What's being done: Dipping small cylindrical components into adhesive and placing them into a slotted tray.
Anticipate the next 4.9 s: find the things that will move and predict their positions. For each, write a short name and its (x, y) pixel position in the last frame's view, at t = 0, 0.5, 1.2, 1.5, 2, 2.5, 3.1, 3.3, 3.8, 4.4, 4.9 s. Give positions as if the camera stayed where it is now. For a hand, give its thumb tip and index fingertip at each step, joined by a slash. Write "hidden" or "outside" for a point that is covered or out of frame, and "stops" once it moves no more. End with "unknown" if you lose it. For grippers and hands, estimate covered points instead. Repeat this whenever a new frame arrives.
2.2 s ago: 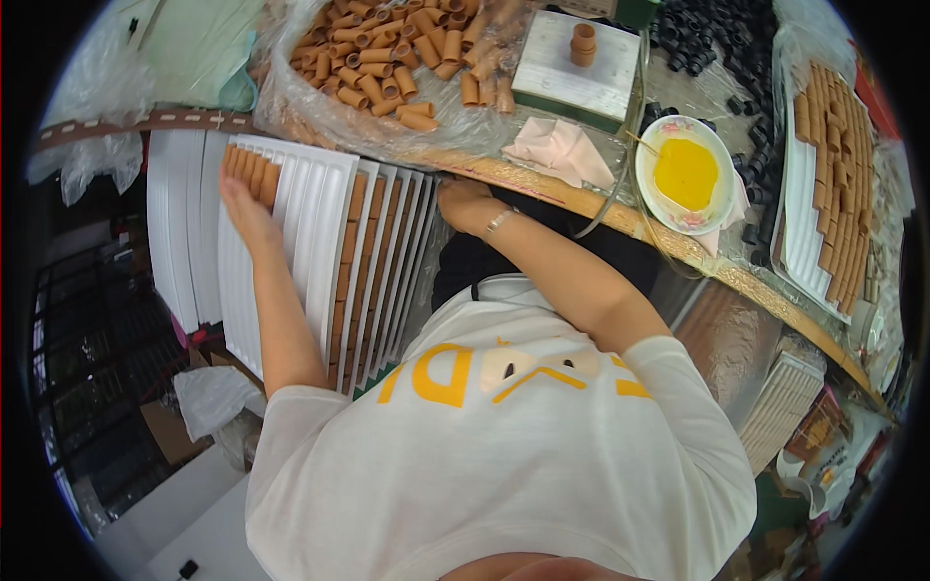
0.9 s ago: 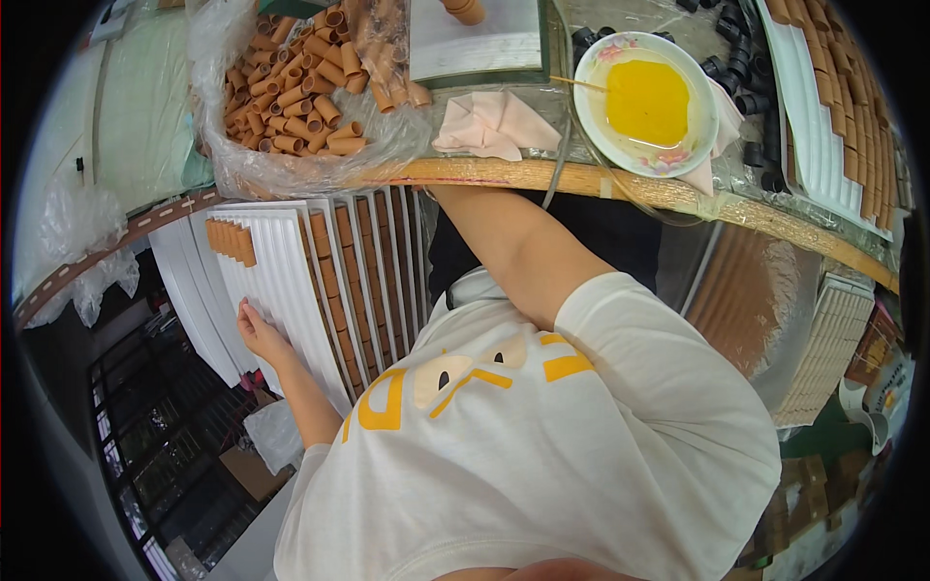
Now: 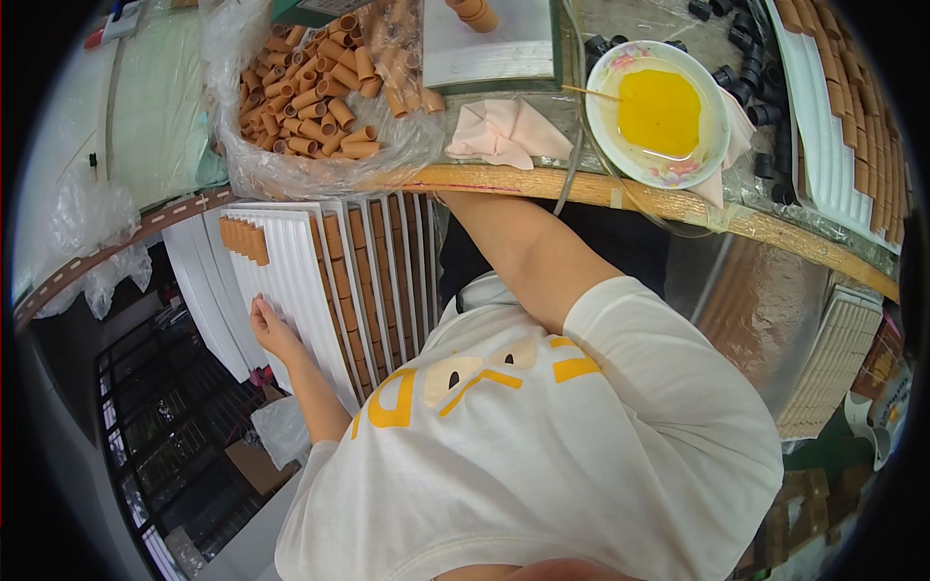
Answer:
brown tube: hidden hidden hidden hidden hidden hidden hidden hidden (510, 103) (593, 95) (590, 71)
black plastic insert: hidden hidden hidden hidden hidden hidden hidden hidden (683, 98) (648, 103) (617, 72)
left hand: (259, 302)/(260, 297) (260, 295)/(259, 289) (264, 298)/(264, 291) (264, 297)/(262, 290) (267, 295)/(264, 290) (260, 225)/(255, 209) (363, 130)/(361, 113) (388, 122)/(384, 93) (504, 110)/(517, 71) (566, 90)/(584, 82) (568, 70)/(586, 63)
right hand: (396, 169)/(388, 161) (391, 160)/(380, 154) (377, 179)/(382, 167) (376, 187)/(378, 176) (358, 197)/(364, 180) (382, 219)/(400, 184) (688, 2)/outside (712, 22)/(716, 11) (677, 110)/(697, 113) (663, 128)/(671, 114) (854, 178)/(869, 193)

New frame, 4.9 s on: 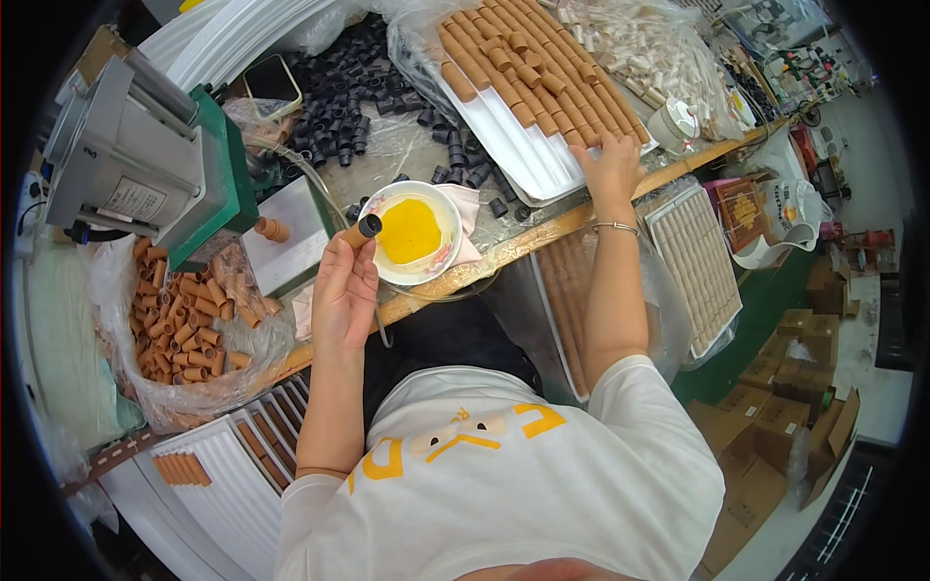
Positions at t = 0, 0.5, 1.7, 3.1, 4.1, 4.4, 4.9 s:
brown capped tube assembly: (272, 229) (272, 229) (323, 300) (327, 293) (313, 303) (305, 308) (232, 272)
brown tube: (353, 235) (312, 259) (276, 230) (276, 230) (276, 230) (276, 230) (244, 247)
brown tube: hidden hidden hidden (356, 263) (328, 271) (328, 276) (294, 214)
black plastic insert: (369, 225) (341, 246) hidden hidden hidden hidden hidden
black plastic insert: hidden hidden hidden (375, 249) (342, 261) hidden hidden
short brown cap: hidden (358, 246) hidden hidden (363, 260) (349, 267) hidden
left hand: (341, 243)/(350, 231) (319, 264)/(303, 252) (346, 309)/(315, 270) (362, 271)/(335, 286) (321, 290)/(307, 296) (319, 292)/(306, 294) (255, 249)/(231, 258)
right hand: (579, 146)/(597, 142) (370, 259)/(349, 221) (335, 295)/(328, 272) (389, 261)/(390, 247) (370, 273)/(351, 251) (360, 276)/(340, 263) (295, 239)/(293, 210)

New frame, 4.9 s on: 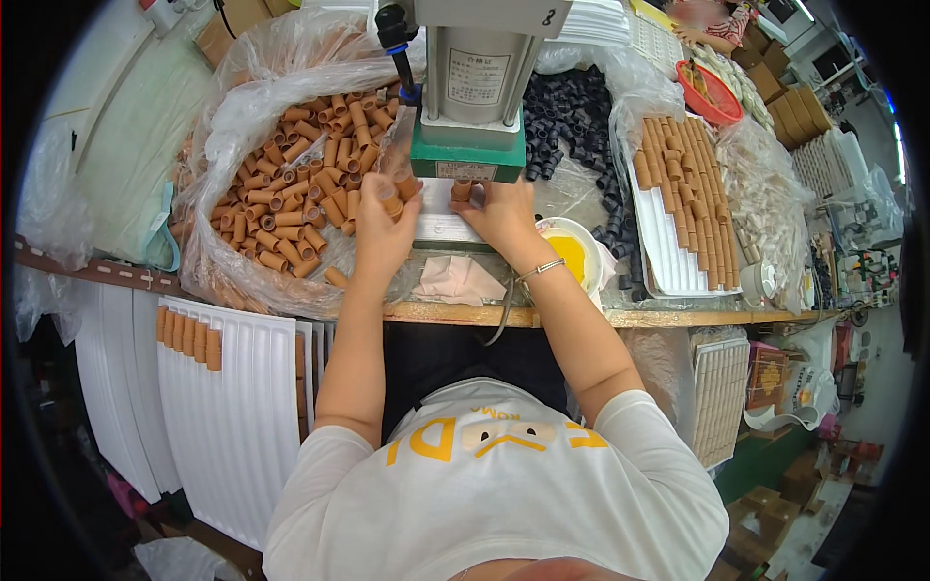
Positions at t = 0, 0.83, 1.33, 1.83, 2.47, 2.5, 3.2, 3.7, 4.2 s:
brown capped tube assembly: (388, 200) (435, 301) (460, 279) (348, 232) (454, 283) (460, 282) (492, 276) (472, 270) (429, 217)
brown tube: (408, 187) (467, 302) (402, 254) (351, 215) (466, 266) (472, 266) (501, 262) (483, 256) (437, 202)
brown tube: hidden hidden hidden (370, 218) (491, 267) (496, 267) (517, 262) (499, 251) (498, 210)
black plastic insert: hidden hidden hidden hidden (554, 255) (551, 257) (534, 258) (517, 252) hidden
short brown cap: hidden hidden hidden hidden hidden hidden hidden (560, 255) (507, 203)
left hand: (419, 196)/(392, 188) (471, 319)/(448, 293) (472, 274)/(451, 250) (370, 233)/(353, 215) (487, 283)/(473, 257) (492, 283)/(480, 258) (515, 275)/(510, 255) (486, 261)/(484, 241) (453, 218)/(438, 194)
right hand: (452, 211)/(464, 186) (478, 312)/(476, 290) (503, 282)/(507, 264) (550, 175)/(561, 174) (566, 258)/(567, 253) (559, 267)/(560, 261) (669, 229)/(684, 231) (562, 267)/(572, 244) (490, 228)/(496, 212)

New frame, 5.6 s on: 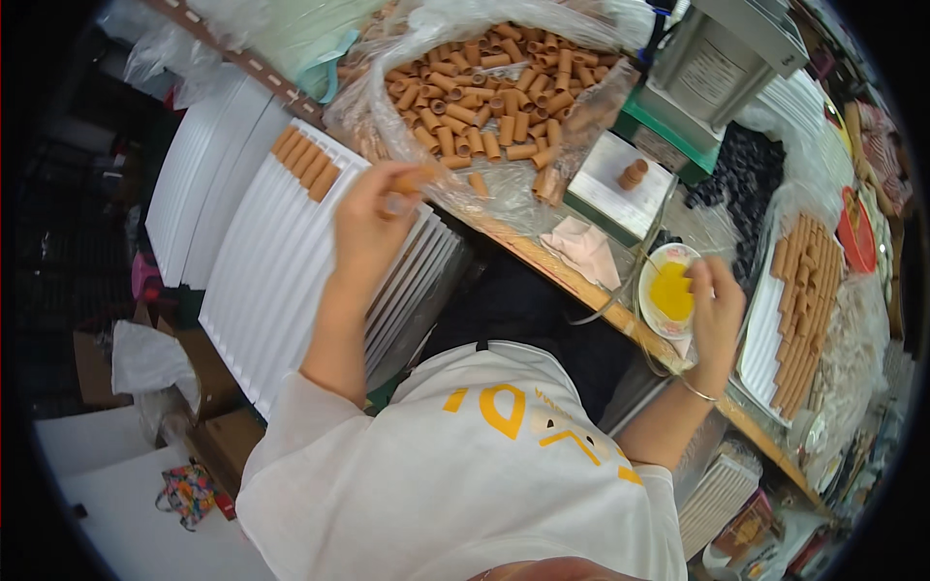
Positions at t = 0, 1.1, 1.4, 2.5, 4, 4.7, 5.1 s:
brown capped tube assembly: (394, 202) (339, 182) stops
brown tube: (405, 183) (352, 194) stops
brown tube: (424, 174) (366, 207) stops
brown tube: (632, 174) (632, 174) (632, 174) (632, 174) (632, 174) (632, 174) (585, 144)
brown tube: hidden hidden hidden hidden (663, 238) (637, 223) (626, 175)
left hand: (417, 196)/(412, 169) (258, 199)/(271, 178) (267, 190)/(276, 167) (297, 127)/(275, 118) (643, 232)/(649, 225) (625, 238)/(625, 205) (590, 158)/(587, 134)
right hand: (695, 263)/(695, 276) (716, 213)/(713, 208) (717, 222)/(715, 216) (747, 278)/(749, 279) (776, 291)/(790, 304) (636, 251)/(657, 215) (609, 188)/(631, 175)

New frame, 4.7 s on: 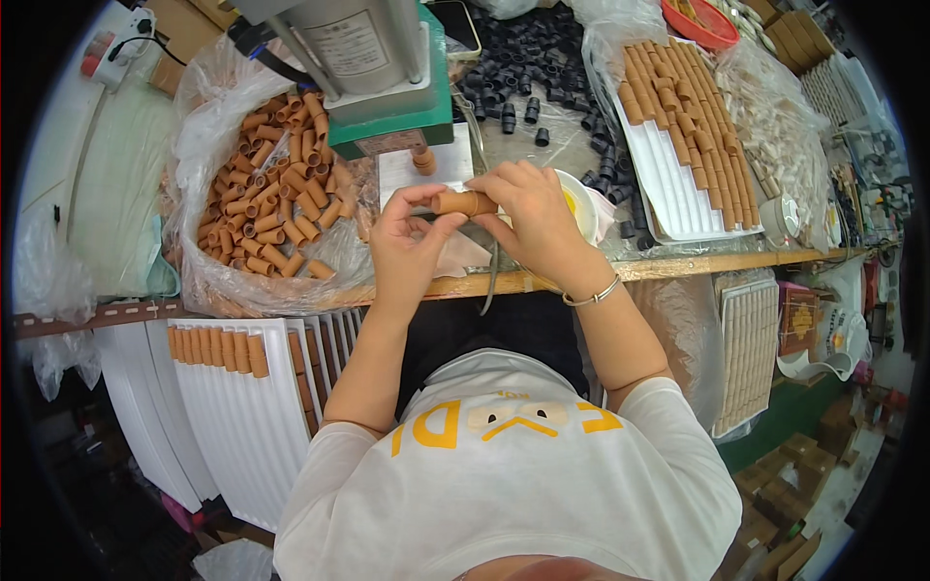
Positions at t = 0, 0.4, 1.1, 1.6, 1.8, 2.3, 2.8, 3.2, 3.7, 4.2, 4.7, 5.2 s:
brown tube: (423, 160) (372, 164) (415, 239) (329, 215) (346, 221) (405, 243) (475, 223) (428, 219) (392, 225) (399, 186) (373, 248) (326, 228)
brown tube: (452, 203) (425, 160) (420, 161) (420, 161) (420, 161) (420, 161) (420, 161) (420, 161) (420, 161) (420, 161) (412, 255) (424, 232)
brown tube: hidden hidden hidden hidden hidden (440, 226) (498, 205) (462, 196) (429, 200) (461, 168) (418, 161) (418, 161)
black plastic insert: hidden hidden hidden (547, 133) (567, 124) (534, 207) (532, 208) (486, 198) (458, 203) hidden hidden hidden
short brown cap: hidden hidden hidden hidden hidden hidden hidden hidden (483, 206) (470, 158) hidden hidden
left hand: (460, 219)/(441, 189) (387, 171)/(370, 153) (425, 243)/(412, 225) (342, 218)/(329, 209) (331, 234)/(319, 228) (440, 235)/(435, 200) (499, 207)/(503, 195) (451, 198)/(452, 184) (430, 201)/(411, 181) (415, 185)/(397, 166) (391, 249)/(400, 214) (423, 239)/(406, 202)
right hand: (480, 220)/(469, 177) (424, 179)/(436, 151) (474, 239)/(477, 212) (542, 142)/(551, 127) (562, 131)/(561, 116) (546, 218)/(550, 215) (541, 225)/(547, 217) (621, 115)/(647, 120) (487, 227)/(479, 182) (459, 187)/(462, 170) (445, 236)/(448, 192) (439, 238)/(453, 215)

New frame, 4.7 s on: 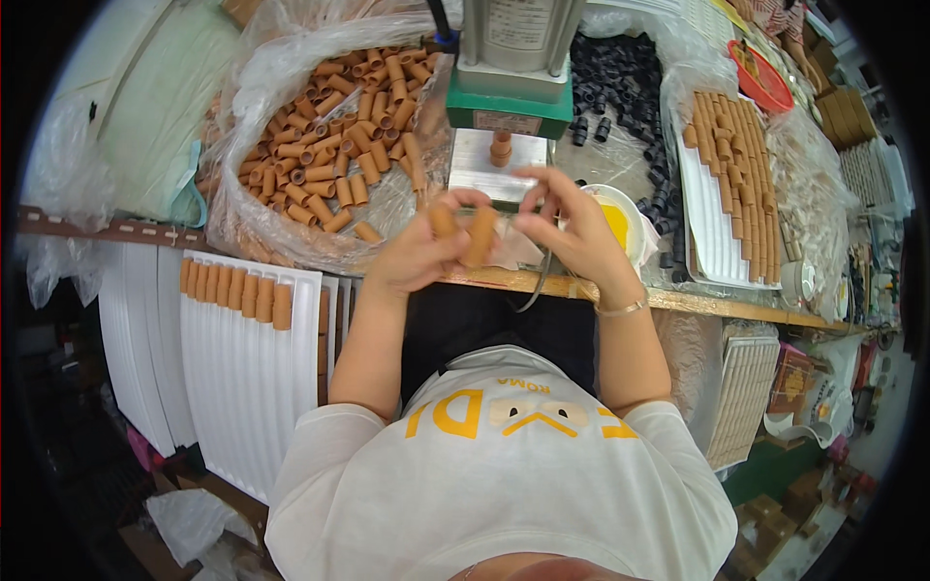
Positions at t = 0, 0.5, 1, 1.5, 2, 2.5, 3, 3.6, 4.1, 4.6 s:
brown tube: (442, 221) (388, 191) (350, 171) (430, 215) (444, 224) (508, 229) (511, 218) (484, 241) (455, 152) (454, 269)
brown tube: (478, 237) (490, 218) (465, 204) (440, 190) (456, 204) (518, 211) (525, 197) (490, 217) (461, 135) (482, 260)
brown tube: (500, 148) (500, 148) (500, 148) (500, 148) (500, 148) (500, 148) (500, 148) (500, 148) (481, 138) (497, 248)
brown tube: hidden hidden hidden (475, 196) (491, 207) (556, 213) (557, 197) (534, 212) (501, 143) (500, 150)
black plastic insert: hidden hidden hidden (633, 140) (622, 190) (584, 227) (568, 211) hidden hidden hidden
left hand: (461, 226)/(472, 194) (485, 225)/(480, 184) (372, 172)/(349, 160) (455, 193)/(457, 178) (471, 202)/(475, 187) (543, 207)/(548, 199) (543, 194)/(540, 183) (532, 219)/(507, 204) (476, 149)/(459, 120) (485, 281)/(474, 257)
right hand: (514, 226)/(523, 185) (505, 227)/(523, 209) (593, 132)/(616, 134) (642, 147)/(648, 136) (631, 195)/(635, 183) (585, 249)/(595, 243) (733, 227)/(749, 238) (554, 245)/(564, 212) (497, 166)/(506, 144) (491, 255)/(500, 236)

